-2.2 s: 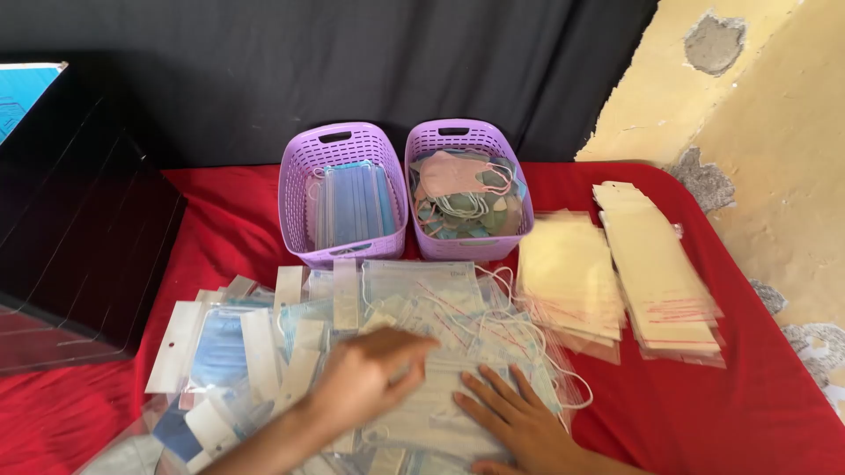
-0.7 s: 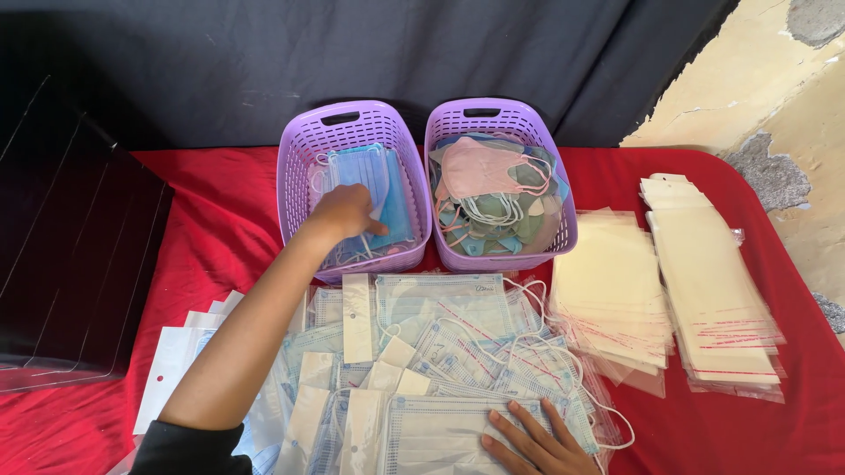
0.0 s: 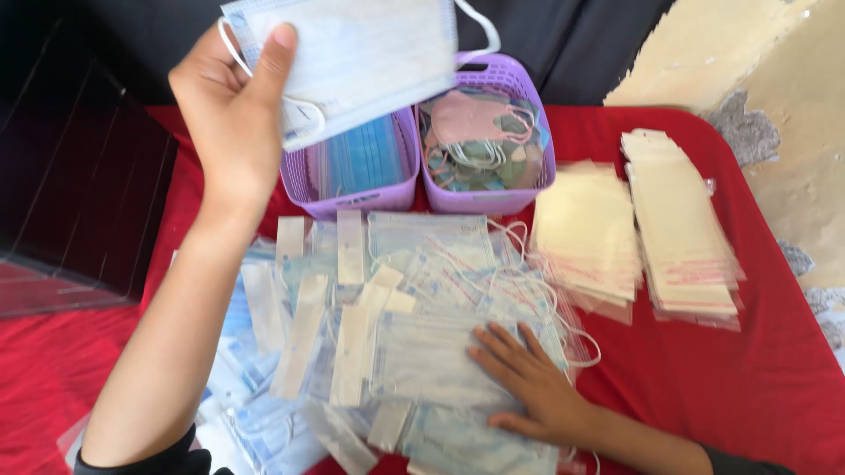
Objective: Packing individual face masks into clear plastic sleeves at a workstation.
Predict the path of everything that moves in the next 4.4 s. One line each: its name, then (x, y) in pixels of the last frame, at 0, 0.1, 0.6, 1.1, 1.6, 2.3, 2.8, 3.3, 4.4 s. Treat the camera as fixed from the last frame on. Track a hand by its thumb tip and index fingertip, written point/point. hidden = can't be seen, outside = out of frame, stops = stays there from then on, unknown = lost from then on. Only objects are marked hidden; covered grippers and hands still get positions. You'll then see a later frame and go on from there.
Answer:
pale blue-white face mask: (350, 59) (381, 113) (478, 333) (479, 364) (481, 365) (466, 346) (480, 334) (501, 350) (480, 372)
clear plastic sleeve with white header: (676, 215) (676, 215) (676, 215) (680, 215) (597, 236) (431, 314) (393, 285) (379, 288) (418, 319)
left hand: (288, 24)/(292, 32) (317, 91)/(318, 100) (407, 296)/(420, 284) (443, 344)/(433, 285) (437, 339)/(461, 324) (432, 335)/(439, 320) (379, 308)/(372, 275) (395, 305)/(390, 277) (459, 375)/(488, 366)
right hand: (488, 421)/(471, 352) (495, 414)/(479, 342) (581, 285)/(580, 264) (682, 249)/(679, 245) (586, 275)/(586, 275) (546, 336)/(557, 285) (526, 329)/(527, 298) (549, 328)/(541, 307) (513, 343)/(502, 330)

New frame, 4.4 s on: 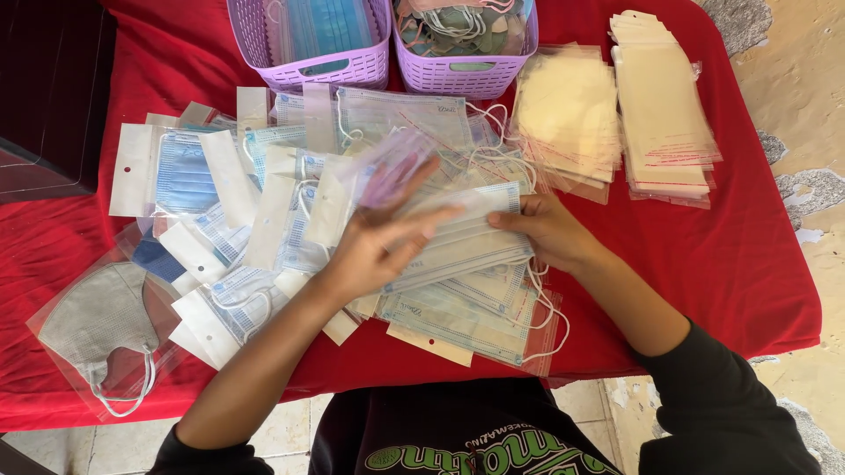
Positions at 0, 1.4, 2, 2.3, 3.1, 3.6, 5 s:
pale blue-white face mask: (456, 237) (481, 177) (469, 219) (478, 209) (470, 179) (522, 136) (476, 198)
clear plastic sleeve with white header: (389, 172) (441, 282) (406, 280) (426, 284) (391, 227) (369, 173) (344, 153)
left hand: (433, 228)/(461, 211) (428, 224)/(431, 208) (436, 228)/(449, 228) (399, 241)/(442, 244) (444, 227)/(434, 179) (381, 174)/(365, 129) (395, 189)/(394, 154)
right hand: (489, 218)/(479, 211) (507, 177)/(515, 163) (488, 222)/(488, 191) (502, 212)/(502, 182) (488, 205)/(494, 185) (552, 164)/(560, 148) (507, 192)/(507, 174)

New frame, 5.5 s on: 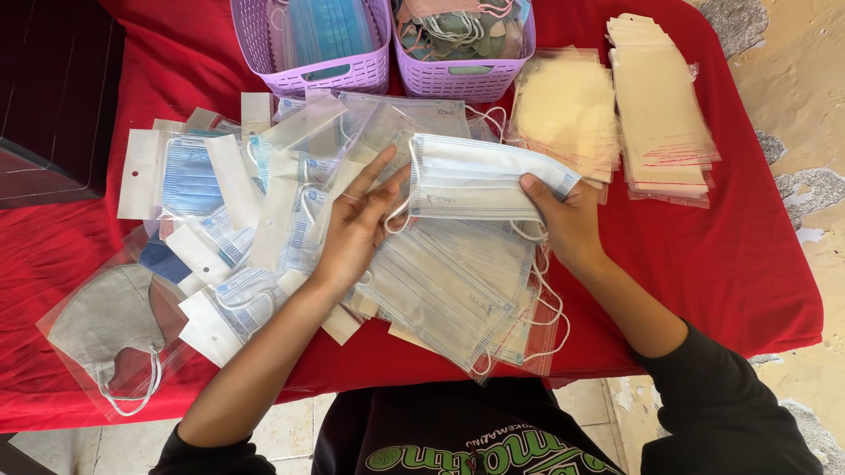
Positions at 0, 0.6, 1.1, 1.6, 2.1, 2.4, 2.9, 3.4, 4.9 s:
pale blue-white face mask: (488, 178) (469, 192) (460, 184) (444, 172) (422, 176) (411, 189) (401, 214) (412, 207) (433, 129)
clear plastic sleeve with white header: (359, 152) (367, 158) (391, 166) (394, 159) (373, 170) (371, 189) (370, 214) (359, 231) (415, 124)
left hand: (394, 185)/(389, 147) (420, 206)/(393, 155) (417, 209)/(413, 178) (426, 220)/(427, 193) (447, 226)/(448, 192) (464, 232)/(457, 196) (464, 234)/(448, 196) (452, 230)/(429, 199) (452, 274)/(450, 268)
right hand: (522, 178)/(523, 167) (498, 192)/(503, 181) (496, 199)/(502, 185) (508, 200)/(508, 183) (499, 202)/(502, 185) (479, 203)/(481, 191) (466, 194)/(474, 185) (471, 197)/(478, 182) (510, 160)/(513, 153)

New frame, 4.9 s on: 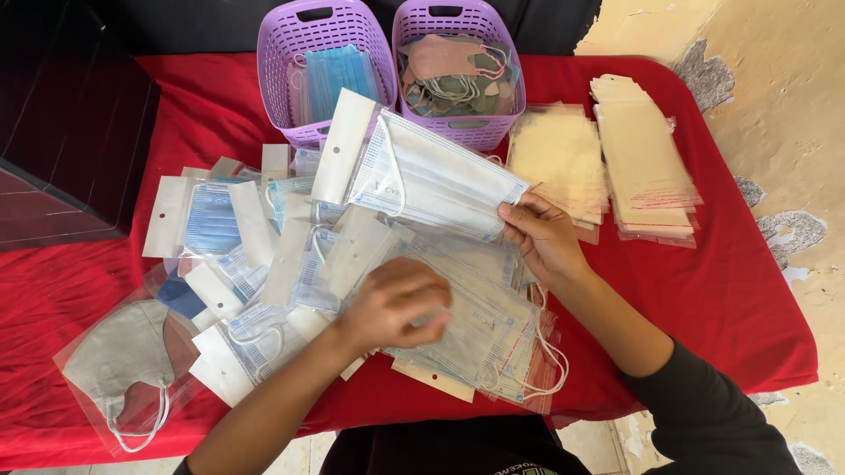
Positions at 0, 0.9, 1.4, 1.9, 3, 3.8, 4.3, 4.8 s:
pale blue-white face mask: (433, 178) (419, 237) (444, 295) stops
clear plastic sleeve with white header: (416, 174) (403, 237) (429, 291) stops
bright blue face mask: (341, 83) (341, 83) (341, 83) (341, 83) (341, 85) (415, 143) (447, 251) (445, 245)
clear plastic sleeve with white header: (643, 149) (643, 149) (643, 149) (643, 149) (643, 149) (643, 149) (634, 148) (610, 129)
left hand: (451, 313)/(449, 307) (451, 275)/(463, 268) (452, 277)/(447, 265) (343, 94)/(356, 86) (344, 89)/(341, 83) (375, 140)/(381, 130) (416, 251)/(422, 218) (404, 234)/(422, 237)
right hand: (504, 206)/(506, 200) (485, 230)/(480, 216) (487, 295)/(474, 261) (486, 303)/(469, 276) (498, 343)/(480, 322) (541, 261)/(541, 228) (633, 183)/(631, 171) (623, 151)/(615, 147)

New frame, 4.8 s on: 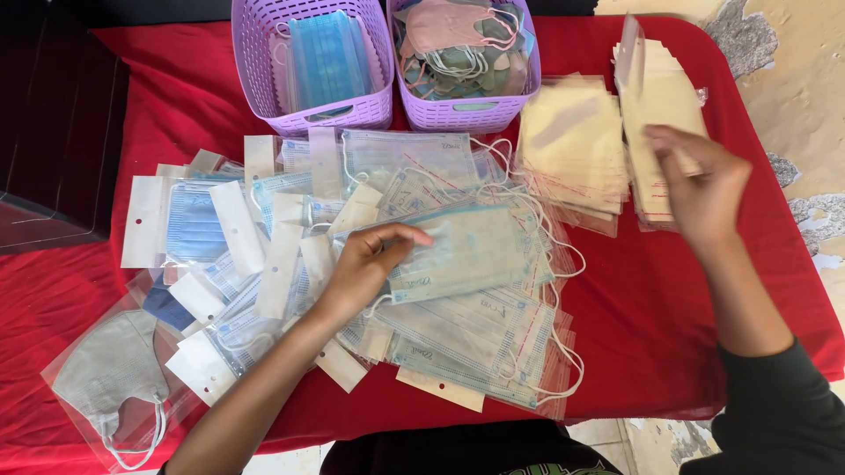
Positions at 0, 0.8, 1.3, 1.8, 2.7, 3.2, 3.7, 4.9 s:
bright blue face mask: (456, 251) (453, 242) (473, 231) (539, 236) (499, 219) (488, 211) (499, 205) (494, 221)
clear plastic sleeve with white header: (644, 112) (427, 195) (374, 165) (339, 189) (325, 189) (370, 210) (357, 239) (388, 207)
left hand: (410, 240)/(430, 242) (419, 238)/(433, 224) (423, 253)/(419, 213) (379, 212)/(370, 185) (416, 244)/(396, 188) (408, 233)/(394, 186) (407, 248)/(389, 179) (408, 239)/(406, 194)
right hand: (661, 141)/(650, 135) (521, 233)/(510, 199) (515, 210)/(516, 187) (580, 215)/(573, 205) (549, 205)/(549, 189) (536, 206)/(536, 192) (559, 205)/(560, 189) (541, 219)/(543, 212)

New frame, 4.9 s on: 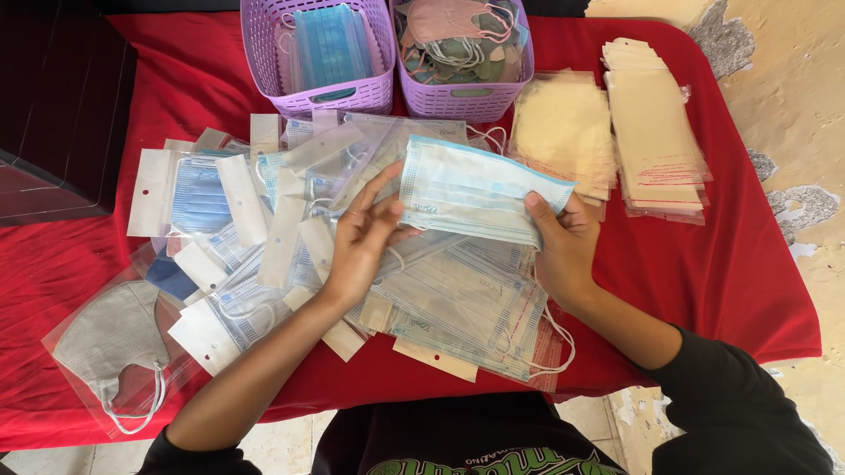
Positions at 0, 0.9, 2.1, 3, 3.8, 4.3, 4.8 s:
bright blue face mask: (482, 191) (454, 202) (417, 197) (420, 174) (422, 223) stops
clear plastic sleeve with white header: (383, 178) (406, 195) (383, 199) (399, 168) (405, 222) stops
left hand: (401, 205)/(400, 165) (442, 256)/(443, 221) (436, 239)/(434, 203) (443, 241)/(444, 210) (438, 246)/(454, 251) (446, 289)/(447, 251) (442, 282)/(442, 248)
right hand: (526, 192)/(528, 186) (510, 208)/(513, 202) (484, 206)/(490, 191) (473, 201)/(477, 186) (505, 223)/(500, 196) (470, 277)/(465, 228) (468, 283)/(467, 225)

